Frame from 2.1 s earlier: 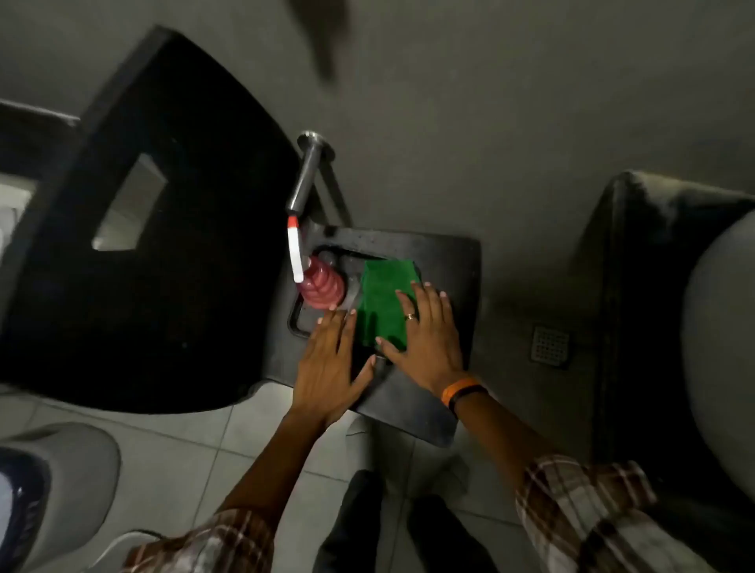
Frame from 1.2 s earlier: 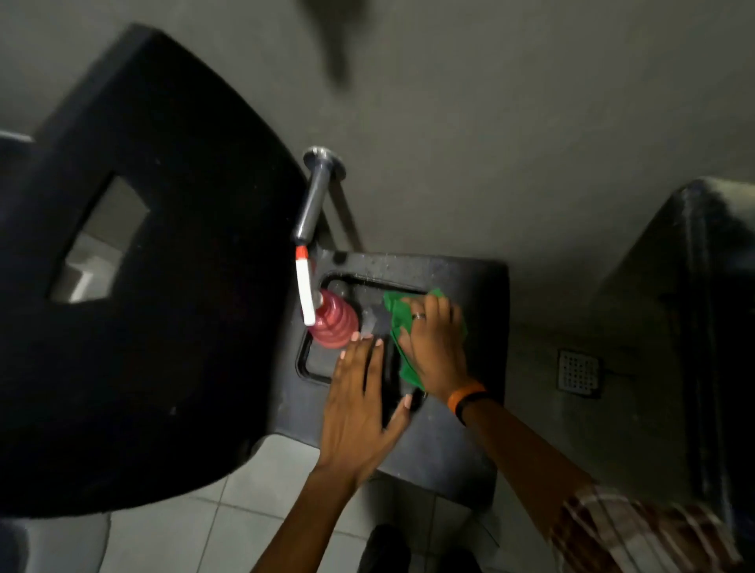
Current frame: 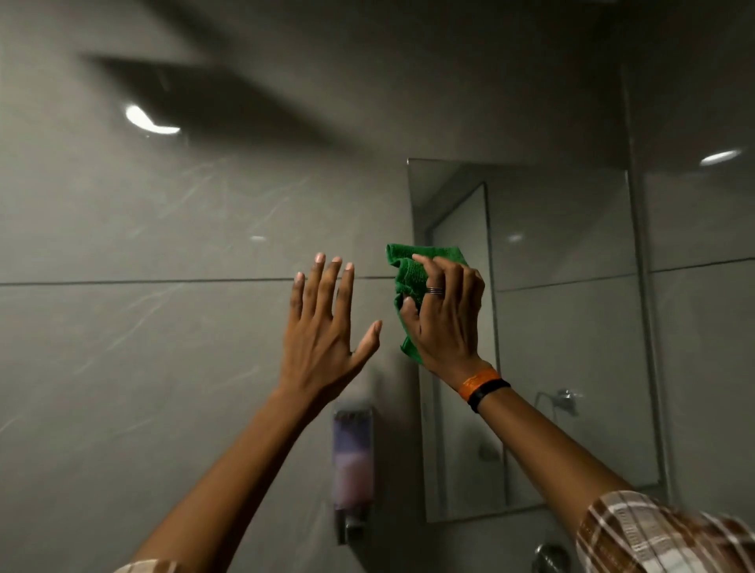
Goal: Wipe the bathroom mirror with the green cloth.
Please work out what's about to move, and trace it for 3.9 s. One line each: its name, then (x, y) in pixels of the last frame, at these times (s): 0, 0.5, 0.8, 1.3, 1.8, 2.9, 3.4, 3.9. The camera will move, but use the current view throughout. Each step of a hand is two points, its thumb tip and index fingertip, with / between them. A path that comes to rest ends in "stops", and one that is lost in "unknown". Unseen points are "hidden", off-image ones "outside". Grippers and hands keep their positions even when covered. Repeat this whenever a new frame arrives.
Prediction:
green cloth: (429, 298) (424, 204) (436, 200) (549, 195) (612, 224) (581, 463) (433, 435) (428, 179)
left hand: (376, 316)/(342, 263) (393, 250)/(366, 206) (402, 223)/(378, 184) (411, 227)/(389, 187) (394, 237)/(373, 197) (383, 252)/(359, 212) stops
right hand: (413, 290)/(425, 254) (393, 196)/(413, 169) (415, 193)/(420, 160) (538, 182)/(545, 157) (602, 215)/(612, 191) (571, 461)/(592, 441) (407, 424)/(412, 385) (406, 177)/(415, 145)

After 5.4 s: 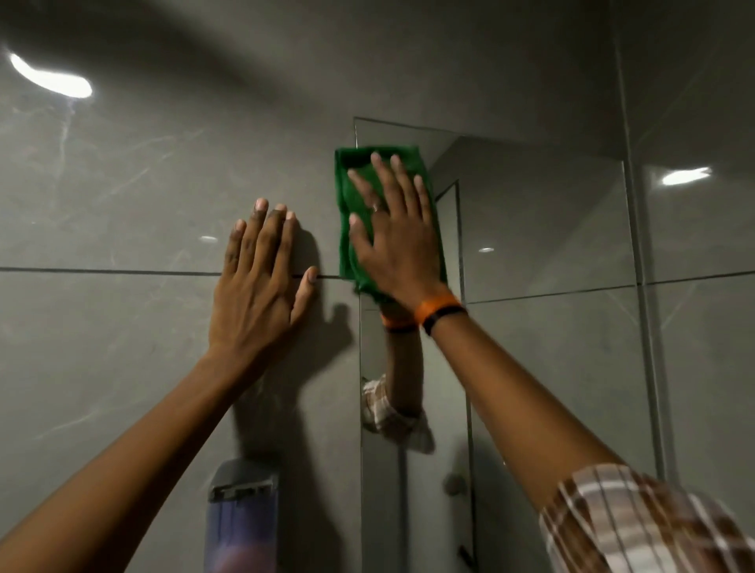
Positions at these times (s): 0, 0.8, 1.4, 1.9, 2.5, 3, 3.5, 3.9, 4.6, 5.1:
green cloth: (388, 223) (611, 248) (640, 554) (616, 334) (451, 195) (367, 426) (405, 570) (538, 569) (631, 516) (607, 237)
left hand: (309, 265)/(279, 210) (314, 269)/(284, 212) (315, 270)/(285, 212) (317, 272)/(284, 212) (315, 268)/(284, 209) (313, 288)/(291, 232) (312, 309)/(284, 252) stops
right hand: (361, 214)/(365, 168) (601, 237)/(616, 211) (604, 533)/(623, 518) (610, 307)/(622, 282) (422, 190)/(418, 147) (330, 429)/(323, 377) (369, 567)/(366, 509) (532, 561)/(543, 528) (632, 471)/(644, 450) (598, 214)/(608, 187)

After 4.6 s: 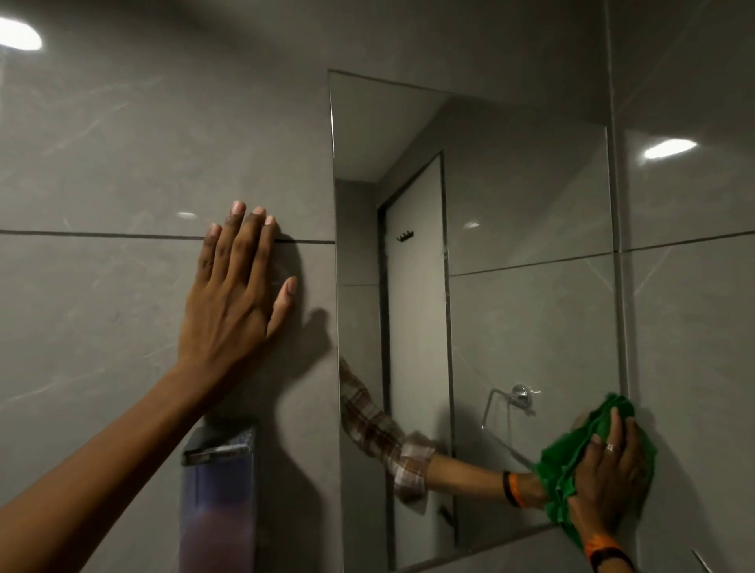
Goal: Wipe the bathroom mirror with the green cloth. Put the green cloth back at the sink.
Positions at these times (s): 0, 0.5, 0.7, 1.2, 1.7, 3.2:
green cloth: (597, 469) (587, 204) (581, 175) (422, 141) (349, 263) outside
left hand: (289, 275)/(257, 214) (288, 274)/(257, 213) (291, 274)/(258, 213) (288, 275)/(255, 213) (293, 319)/(258, 256) unknown
right hand: (599, 428)/(612, 409) (578, 181)/(590, 153) (568, 150)/(580, 123) (380, 130)/(379, 87) (313, 261)/(298, 211) outside

